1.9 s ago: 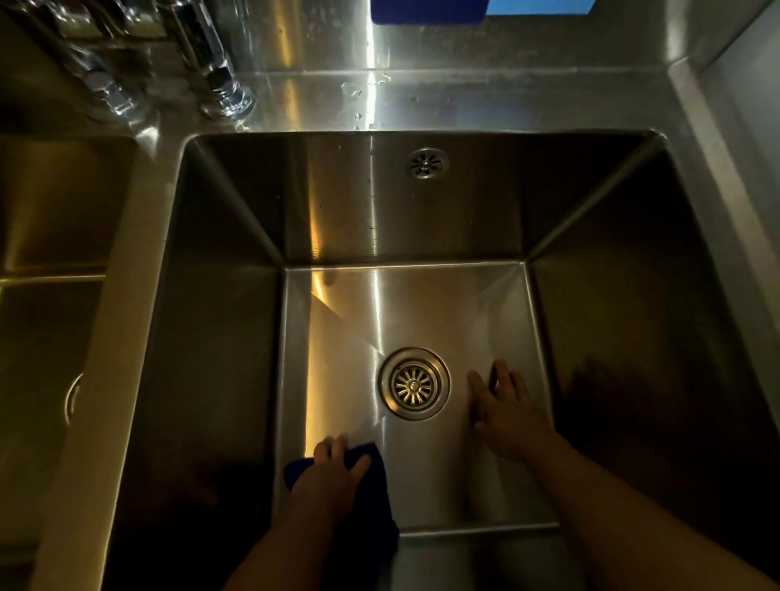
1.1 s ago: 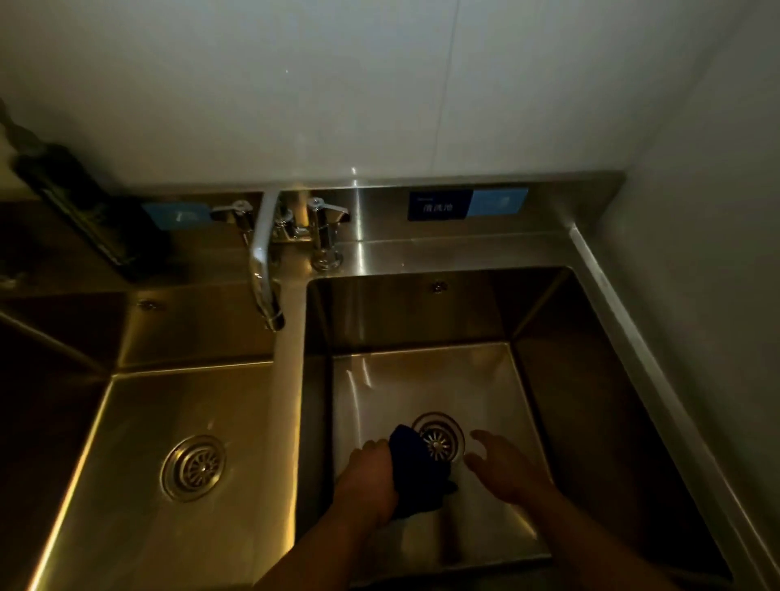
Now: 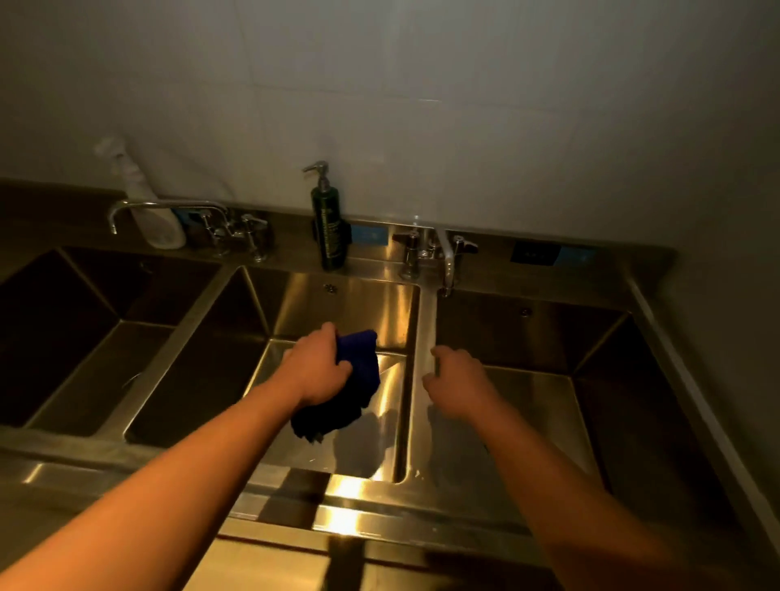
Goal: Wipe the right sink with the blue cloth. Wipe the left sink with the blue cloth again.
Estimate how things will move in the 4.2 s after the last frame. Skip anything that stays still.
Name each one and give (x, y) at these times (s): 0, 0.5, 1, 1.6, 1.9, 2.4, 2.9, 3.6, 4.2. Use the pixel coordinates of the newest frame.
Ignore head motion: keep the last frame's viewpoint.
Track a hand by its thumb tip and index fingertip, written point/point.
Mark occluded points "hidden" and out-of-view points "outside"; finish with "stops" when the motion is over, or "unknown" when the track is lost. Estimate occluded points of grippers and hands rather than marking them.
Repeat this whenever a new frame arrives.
blue cloth: (344, 388) (221, 379) (181, 358) (3, 339) outside outside outside outside outside
left hand: (350, 365)/(343, 345) (225, 357)/(230, 342) (183, 338)/(189, 324) (8, 314)/(19, 301) outside outside outside outside outside
right hand: (424, 376)/(431, 349) (316, 378)/(333, 353) (241, 358)/(263, 340) (73, 350)/(112, 325) (14, 351)/(62, 325) (34, 332)/(74, 314) (7, 309)/(46, 299) outside outside

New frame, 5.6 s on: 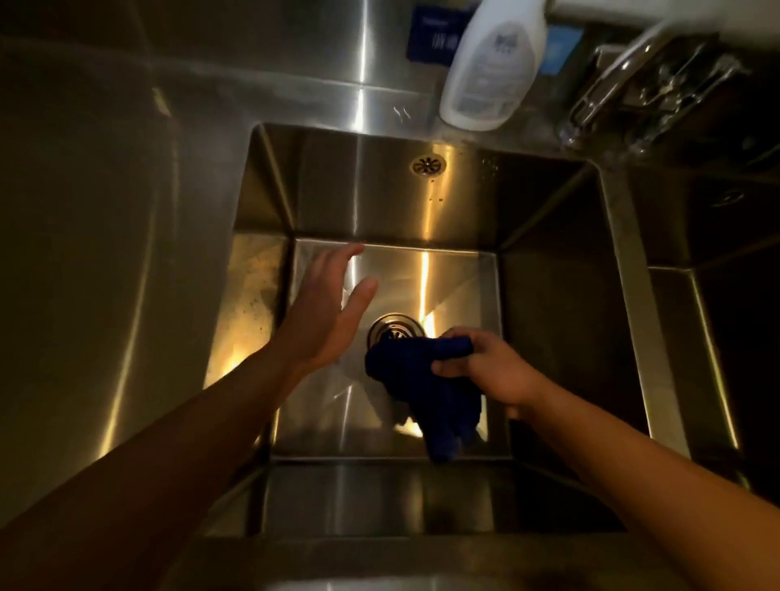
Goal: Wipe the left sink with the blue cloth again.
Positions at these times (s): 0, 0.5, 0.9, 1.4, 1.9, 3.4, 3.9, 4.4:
blue cloth: (427, 388) (421, 402) (476, 407) (459, 341) (461, 338) (329, 279) (458, 286) (434, 289)
left hand: (370, 277)/(362, 244) (369, 341)/(355, 293) (358, 353)/(346, 306) (364, 362)/(359, 309) (371, 352)/(355, 310) (365, 341)/(339, 316) (365, 345)/(340, 312) (354, 344)/(333, 305)
right hand: (435, 371)/(432, 355) (418, 418)/(403, 372) (453, 443)/(466, 369) (440, 376)/(447, 318) (439, 371)/(453, 316) (308, 299)/(305, 261) (435, 297)/(453, 263) (404, 296)/(424, 265)

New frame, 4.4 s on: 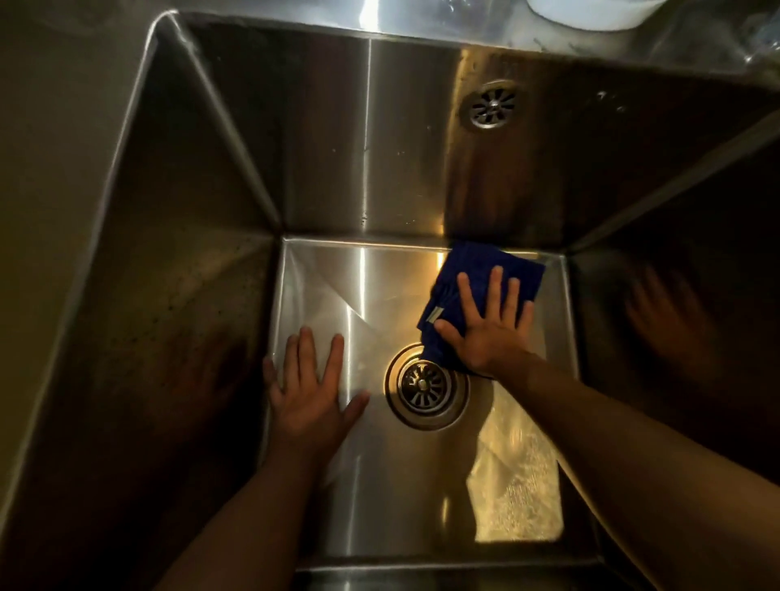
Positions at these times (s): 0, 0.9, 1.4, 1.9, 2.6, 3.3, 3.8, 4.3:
blue cloth: (479, 307) (349, 303) (328, 362) (324, 473) (327, 505) (397, 500) (505, 483) (511, 484)
left hand: (366, 390)/(335, 333) (376, 319)/(366, 263) (357, 382)/(340, 322) (348, 524)/(339, 432) (330, 529)/(361, 460) (415, 526)/(425, 449) (540, 512)/(535, 448) (382, 423)/(356, 371)
right hand: (437, 318)/(464, 272) (474, 352)/(491, 296) (473, 356)/(487, 301) (473, 357)/(487, 301) (473, 354)/(487, 301) (482, 360)/(494, 311) (499, 394)/(505, 342) (470, 533)/(474, 444)

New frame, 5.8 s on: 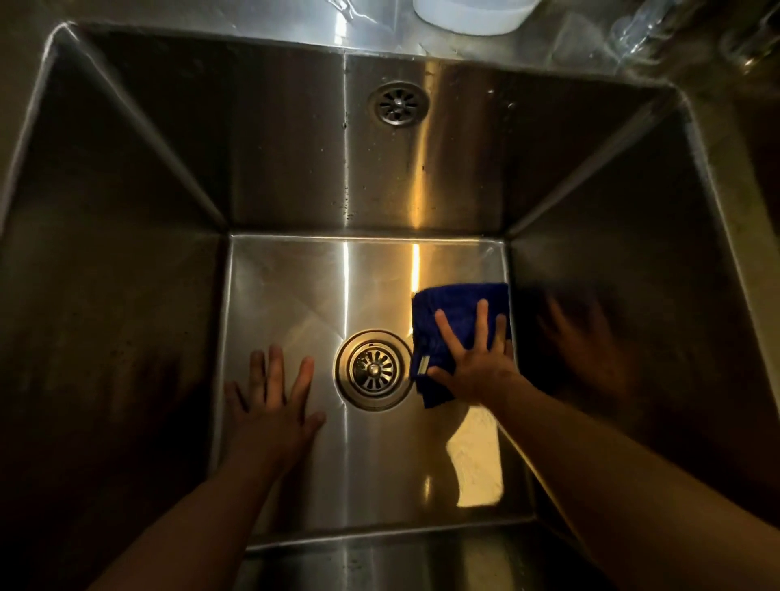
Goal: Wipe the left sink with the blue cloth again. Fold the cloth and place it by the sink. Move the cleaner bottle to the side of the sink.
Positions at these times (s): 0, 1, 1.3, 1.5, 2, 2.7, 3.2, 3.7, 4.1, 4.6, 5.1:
blue cloth: (461, 341) (464, 446) (465, 447) (463, 441) (442, 456) outside outside outside outside stops
left hand: (326, 407)/(303, 357) (360, 393)/(347, 357) (340, 391)/(322, 355) (338, 385)/(320, 347) (321, 390)/(309, 340) unknown
right hand: (422, 371)/(441, 311) (461, 459)/(453, 391) (454, 448)/(447, 398) (456, 438)/(442, 397) (424, 462)/(432, 386) unknown

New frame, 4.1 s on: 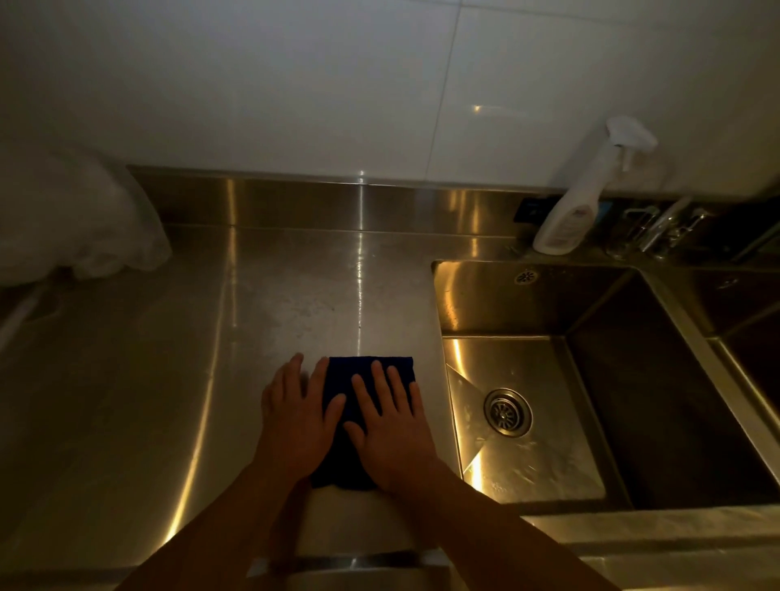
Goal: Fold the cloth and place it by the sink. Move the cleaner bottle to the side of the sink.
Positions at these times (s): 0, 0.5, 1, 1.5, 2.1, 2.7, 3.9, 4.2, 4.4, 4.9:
white spray bottle: (583, 197) (583, 197) (583, 197) (583, 197) (581, 189) (578, 199) (458, 222) (405, 230) (373, 229) (336, 246)
left hand: (339, 390)/(319, 355) (374, 358)/(359, 327) (538, 292)/(518, 265) (581, 234)/(560, 211) (544, 234)/(527, 215) (543, 233)/(527, 216) (408, 258)/(390, 239) (359, 259)/(352, 237) (336, 255)/(333, 235) (305, 260)/(304, 238)
right hand: (346, 412)/(357, 366) (398, 389)/(408, 345) (586, 300)/(588, 269) (576, 251)/(602, 218) (540, 218)/(596, 199) (543, 230)/(591, 207) (420, 263)/(474, 226) (373, 275)/(416, 228) (346, 279)/(380, 227) (322, 300)/(336, 235)

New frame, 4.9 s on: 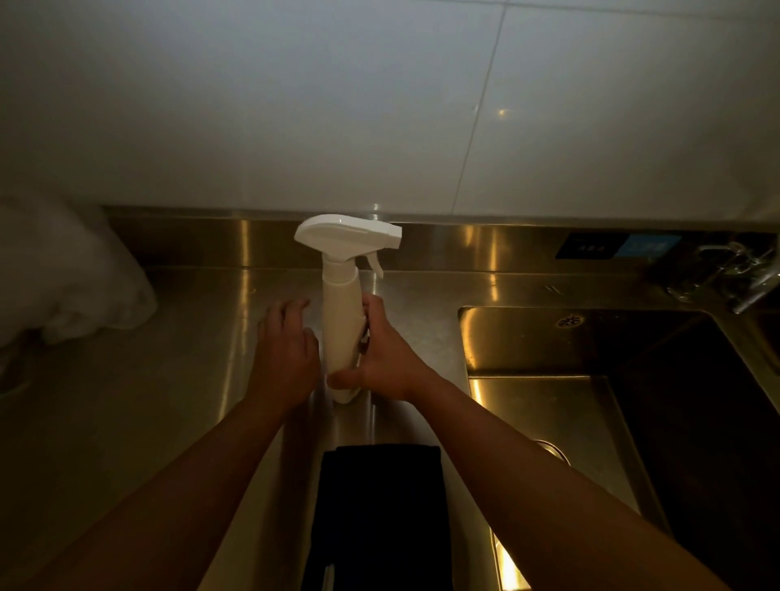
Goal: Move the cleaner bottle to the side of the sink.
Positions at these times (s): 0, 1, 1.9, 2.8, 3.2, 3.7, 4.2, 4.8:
white spray bottle: (344, 314) (342, 335) (342, 335) hidden hidden hidden hidden hidden
left hand: (307, 327)/(306, 296) (298, 405)/(285, 373) (667, 453)/(637, 411) outside outside outside outside outside
right hand: (326, 380)/(343, 298) (390, 407)/(409, 319) (760, 447)/(748, 399) outside outside outside outside outside

